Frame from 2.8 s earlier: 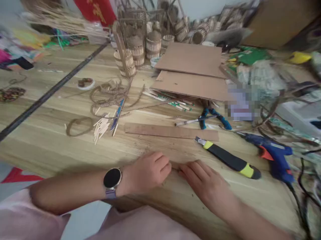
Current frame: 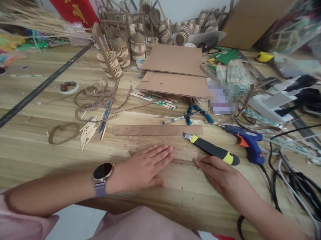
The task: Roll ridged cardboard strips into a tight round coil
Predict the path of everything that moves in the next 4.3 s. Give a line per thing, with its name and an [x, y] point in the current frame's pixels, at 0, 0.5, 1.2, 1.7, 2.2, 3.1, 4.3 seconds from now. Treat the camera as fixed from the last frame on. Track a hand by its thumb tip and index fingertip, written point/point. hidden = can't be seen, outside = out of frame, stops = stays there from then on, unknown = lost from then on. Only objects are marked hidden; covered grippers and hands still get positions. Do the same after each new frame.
black and yellow utility knife: [211, 149] [211, 149] [213, 148] [224, 174] [221, 165] [196, 142] [192, 144]
narrow corrugated cardboard strip: [174, 161] [156, 153] [178, 159] [153, 155] [153, 136] [162, 133] hidden
left hand: [167, 186]/[173, 156] [164, 191]/[172, 155] [167, 186]/[179, 155] [169, 162]/[171, 153] [164, 142]/[162, 144] [157, 133]/[165, 134] unknown
right hand: [205, 167]/[193, 165] [186, 162]/[178, 158] [220, 153]/[214, 146] [222, 174]/[210, 173] [214, 156]/[218, 171] [193, 147]/[189, 135] [194, 150]/[187, 137]

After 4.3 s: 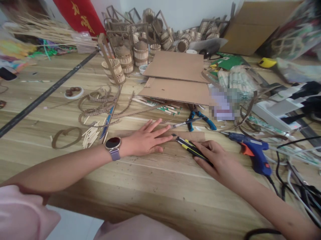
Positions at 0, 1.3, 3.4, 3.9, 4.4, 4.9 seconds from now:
black and yellow utility knife: [195, 151] [194, 153] hidden [210, 159] [182, 165] [173, 162]
narrow corrugated cardboard strip: hidden [156, 141] [159, 155] [157, 161] [151, 159] [150, 158]

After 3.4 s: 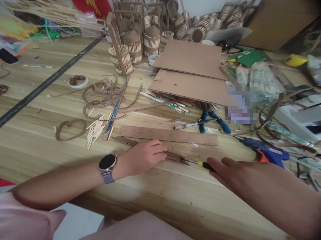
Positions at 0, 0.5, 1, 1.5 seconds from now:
black and yellow utility knife: hidden [227, 167] [192, 169] [182, 165]
narrow corrugated cardboard strip: [167, 155] [166, 163] [158, 159] [157, 158]
left hand: [164, 157]/[163, 159] [164, 170]/[163, 165] [149, 159]/[151, 159] [150, 160]/[151, 159]

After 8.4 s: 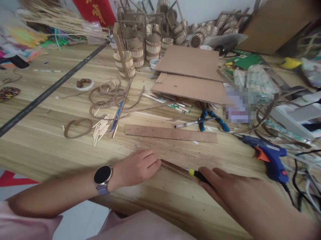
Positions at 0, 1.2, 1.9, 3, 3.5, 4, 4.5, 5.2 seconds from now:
black and yellow utility knife: [205, 179] hidden [204, 148] stops
narrow corrugated cardboard strip: [165, 165] [166, 164] [200, 190] [189, 169] [197, 144] [167, 128] [164, 129] [194, 133]
thin flat cardboard offcut strip: hidden hidden [218, 199] [212, 151] stops
left hand: [157, 164]/[158, 164] [159, 163]/[158, 163] [170, 141]/[173, 139] [168, 113]/[166, 126] [197, 169]/[189, 174] [176, 142]/[176, 143] [174, 142]/[173, 144] [181, 169]/[182, 172]

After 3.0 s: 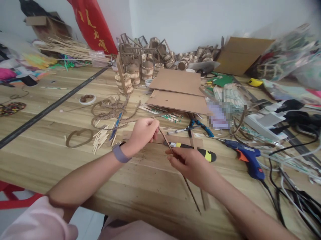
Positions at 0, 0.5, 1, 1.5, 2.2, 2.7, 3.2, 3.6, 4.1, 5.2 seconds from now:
narrow corrugated cardboard strip: [179, 168] [184, 145] [159, 134] [157, 134] [180, 136] [185, 140] [174, 132] [183, 137] [174, 139] [174, 137]
left hand: [160, 122]/[158, 132] [183, 165]/[180, 174] [166, 144]/[167, 147] [165, 144]/[165, 148] [171, 166]/[172, 170] [161, 166]/[160, 172] [167, 167]/[166, 172] [164, 167]/[162, 173] [167, 164]/[164, 173] [168, 162]/[165, 171]
right hand: [169, 156]/[171, 163] [184, 139]/[172, 142] [172, 160]/[166, 160] [171, 163]/[165, 164] [177, 165]/[173, 169] [174, 164]/[172, 168] [175, 166]/[172, 169] [178, 162]/[179, 168] [176, 162]/[175, 168] [173, 163]/[174, 164]

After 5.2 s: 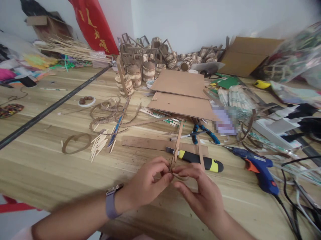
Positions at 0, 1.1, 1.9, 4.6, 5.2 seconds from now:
narrow corrugated cardboard strip: [177, 145] [174, 150] [175, 149] [183, 149] [177, 148]
left hand: [171, 174]/[168, 184] [171, 175]/[169, 184] [170, 175]/[169, 183] [174, 170]/[167, 173] [175, 173]/[171, 179]

